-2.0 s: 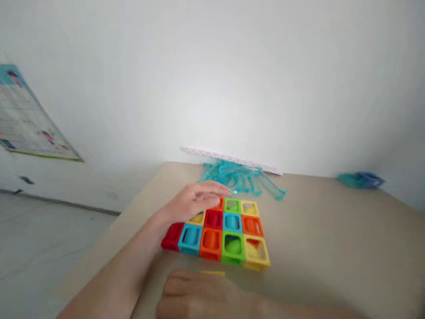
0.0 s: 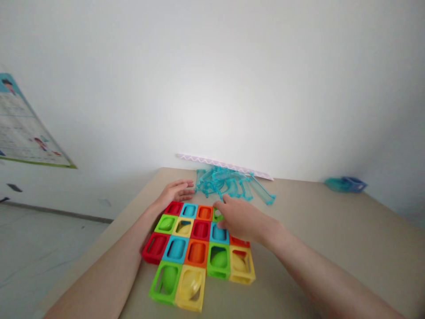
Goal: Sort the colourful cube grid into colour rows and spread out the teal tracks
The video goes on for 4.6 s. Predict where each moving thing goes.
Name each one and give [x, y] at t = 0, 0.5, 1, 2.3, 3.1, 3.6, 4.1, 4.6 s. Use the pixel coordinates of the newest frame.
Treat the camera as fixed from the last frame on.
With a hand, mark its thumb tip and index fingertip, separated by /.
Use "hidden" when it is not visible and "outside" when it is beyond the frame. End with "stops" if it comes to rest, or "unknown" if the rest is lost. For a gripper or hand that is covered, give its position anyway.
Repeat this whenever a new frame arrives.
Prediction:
colourful cube grid: [199, 241] [199, 241] [199, 241] [203, 245] [190, 232] [171, 202] [178, 178] [180, 177]
light blue cube: [189, 211] [189, 211] [189, 211] [191, 213] [188, 201] [166, 184] [175, 165] [178, 164]
light blue cube: [220, 233] [220, 233] [220, 233] [224, 237] [211, 230] [188, 195] [190, 173] [191, 173]
light blue cube: [176, 250] [176, 250] [176, 250] [177, 256] [166, 235] [149, 207] [161, 177] hidden
orange and yellow cube pair: [241, 253] [241, 253] [241, 253] [250, 259] [228, 253] [201, 205] [199, 180] [199, 181]
pile of translucent teal tracks: [230, 184] [230, 184] [235, 181] [256, 187] stops
left hand: [189, 185]/[192, 182] [185, 178]/[185, 178] [178, 179]/[179, 180] [221, 290]/[218, 243] [201, 261]/[214, 232] [184, 215]/[190, 196] [182, 191]/[194, 176] [179, 185]/[178, 168]
right hand: [220, 222]/[217, 210] [210, 185]/[208, 182] [195, 188]/[201, 183] [245, 203]/[250, 216] [238, 205]/[243, 217] stops

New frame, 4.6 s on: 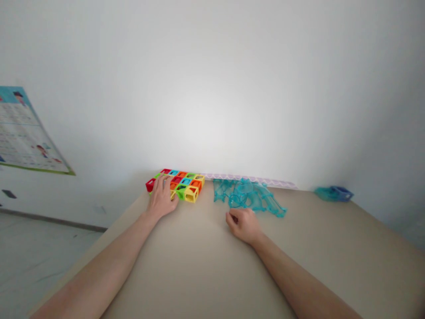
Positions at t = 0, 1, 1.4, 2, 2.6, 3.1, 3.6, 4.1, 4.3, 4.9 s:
colourful cube grid: [175, 185] [173, 188] [167, 224] [208, 263] stops
light blue cube: [174, 173] [172, 175] [165, 201] [190, 223] [199, 227] [200, 226] [200, 225] [201, 227] [201, 226] [200, 220]
light blue cube: [186, 182] [184, 185] [185, 219] [226, 259] stops
orange and yellow cube pair: [193, 190] [193, 193] [198, 232] [252, 281] stops
left hand: [175, 193]/[174, 177] [170, 194]/[170, 191] [165, 241]/[166, 241] [187, 195]/[190, 201] [198, 225]/[195, 228] [200, 225]/[201, 224] [196, 214]/[203, 220] [190, 217]/[202, 217] [191, 216]/[202, 217] [205, 228]/[200, 220]
right hand: [229, 213]/[234, 225] [241, 198]/[243, 187] [231, 208]/[225, 203] [232, 214]/[231, 219] [210, 231]/[211, 228] [210, 232]/[205, 221] [205, 233]/[202, 220] [202, 231]/[201, 222] [202, 231]/[201, 223] [208, 229]/[205, 216]

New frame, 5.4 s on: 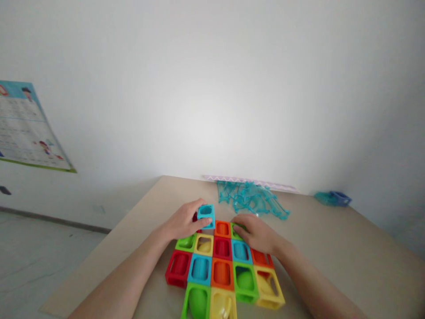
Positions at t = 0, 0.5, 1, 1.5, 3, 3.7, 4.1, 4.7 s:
colourful cube grid: [222, 260] [228, 268] [214, 256] [211, 256] stops
light blue cube: [206, 216] [211, 212] [201, 202] [209, 213] [210, 219] [209, 218] stops
light blue cube: [241, 251] [249, 262] [233, 249] [229, 247] [230, 247] [229, 239] [228, 240] [229, 250]
light blue cube: [200, 269] [205, 279] [193, 265] [188, 264] stops
green and yellow cube pair: [210, 303] [217, 310] [201, 300] [196, 300] stops
orange and yellow cube pair: [266, 274] [274, 286] [257, 272] [252, 270] stops
left hand: [212, 220]/[207, 216] [215, 215]/[211, 210] [205, 205]/[200, 198] [211, 217]/[210, 207] [215, 223]/[211, 217] [214, 221]/[208, 216] stops
right hand: [236, 226]/[234, 232] [224, 224]/[221, 231] [225, 226]/[220, 221] [233, 229]/[231, 230] [228, 249]/[226, 247] [224, 251]/[235, 248] [221, 251]/[235, 252] [225, 238]/[239, 247]

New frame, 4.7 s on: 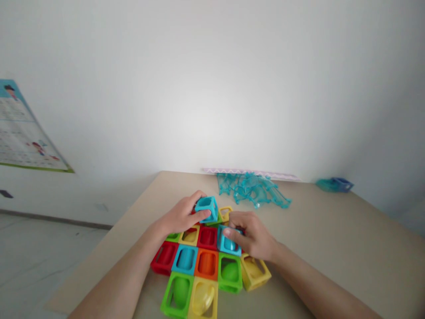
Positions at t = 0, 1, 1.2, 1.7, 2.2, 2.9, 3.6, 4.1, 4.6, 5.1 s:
colourful cube grid: [207, 250] [207, 250] [207, 250] [207, 250] [208, 255] [206, 247] [206, 247] [206, 245] [205, 235] [204, 233]
light blue cube: [207, 209] [203, 207] [203, 210] [198, 201] [201, 202] [196, 197] [196, 199] [195, 198] [197, 201] [197, 202]
light blue cube: [230, 241] [226, 210] [223, 212] [214, 196] [215, 197] [209, 192] [209, 194] [208, 193] [212, 198] [211, 199]
light blue cube: [185, 260] [185, 260] [185, 260] [185, 260] [185, 268] [186, 258] [186, 258] [187, 257] [190, 248] [189, 250]
green and yellow cube pair: [191, 296] [191, 296] [191, 296] [191, 296] [186, 306] [192, 298] [192, 298] [192, 296] [203, 280] [207, 285]
orange and yellow cube pair: [253, 264] [253, 264] [253, 264] [253, 264] [244, 262] [237, 243] [238, 241] [230, 226] stops
left hand: [211, 212]/[207, 207] [207, 214]/[208, 201] [214, 224]/[211, 204] [210, 209]/[207, 192] [213, 209]/[209, 197] [208, 204]/[203, 194] [207, 205]/[203, 193] [208, 204]/[203, 195] [208, 208]/[205, 194] [207, 209]/[206, 193]
right hand: [225, 229]/[239, 237] [228, 223]/[233, 222] [222, 224]/[229, 224] [235, 212]/[228, 200] [230, 218]/[219, 200] [232, 232]/[234, 215] [243, 236]/[236, 236] [219, 258]/[212, 231] [210, 299]/[190, 271] [214, 301]/[201, 269]

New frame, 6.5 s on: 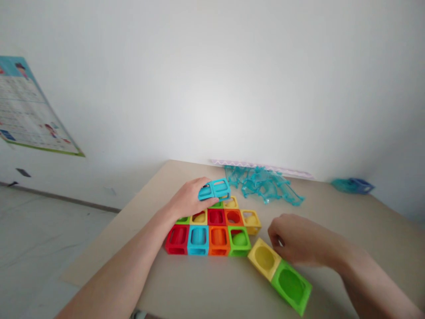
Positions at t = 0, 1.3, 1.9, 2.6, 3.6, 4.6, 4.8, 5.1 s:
light blue cube: [206, 192] [203, 189] [202, 187] [200, 184] [209, 191] [206, 196] stops
light blue cube: [221, 189] [218, 185] [217, 182] [216, 179] [223, 185] [225, 191] [226, 192] [227, 196]
light blue cube: [198, 239] [195, 239] [197, 241] [197, 239] [197, 242] [244, 186] [245, 191] [247, 197]
left hand: [217, 199]/[215, 185] [216, 195]/[211, 186] [215, 193]/[211, 183] [213, 187]/[208, 182] [221, 194]/[214, 187] [220, 197]/[217, 187] [219, 196]/[216, 184] [220, 202]/[215, 181]
right hand: [282, 246]/[283, 254] [196, 251]/[202, 239] [201, 232]/[208, 238] [203, 238]/[205, 244] [201, 234]/[203, 241] [246, 182]/[235, 179] [241, 185]/[231, 175] [233, 204]/[230, 190]

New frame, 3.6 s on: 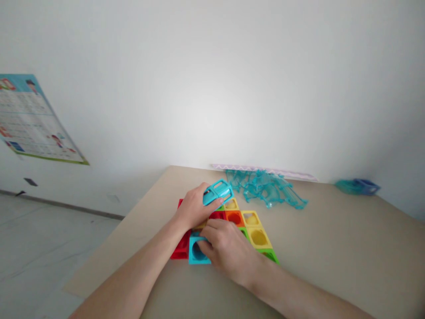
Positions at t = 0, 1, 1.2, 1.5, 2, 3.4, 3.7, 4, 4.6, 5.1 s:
colourful cube grid: [218, 224] [218, 224] [218, 224] [218, 224] [218, 224] [218, 224] [228, 237] stops
light blue cube: [210, 197] [207, 202] [206, 201] [208, 200] [258, 201] [325, 231] stops
light blue cube: [223, 191] [226, 197] [226, 199] [228, 202] [281, 208] [349, 237] stops
light blue cube: [199, 250] [244, 191] [245, 196] [247, 203] [305, 214] [378, 243] stops
green and yellow cube pair: [262, 248] [262, 248] [262, 248] [262, 248] [262, 248] [262, 248] [283, 279] [268, 279] [261, 276] [261, 276]
orange and yellow cube pair: [242, 219] [242, 219] [242, 219] [242, 219] [242, 219] [242, 219] [258, 232] [261, 234] stops
left hand: [222, 200]/[215, 192] [221, 203]/[218, 193] [220, 202]/[217, 190] [221, 208]/[216, 187] [214, 197]/[213, 189] [207, 191]/[208, 195] [216, 201]/[218, 204] [216, 203]/[217, 205] [209, 201]/[215, 206] [208, 198]/[215, 203]
right hand: [203, 241]/[206, 248] [247, 187]/[236, 185] [241, 190]/[231, 180] [234, 209]/[231, 196] [283, 218]/[283, 201] [282, 214]/[277, 202] [259, 233]/[247, 213] [257, 228]/[246, 215] [250, 215]/[242, 210] [212, 212]/[218, 209]

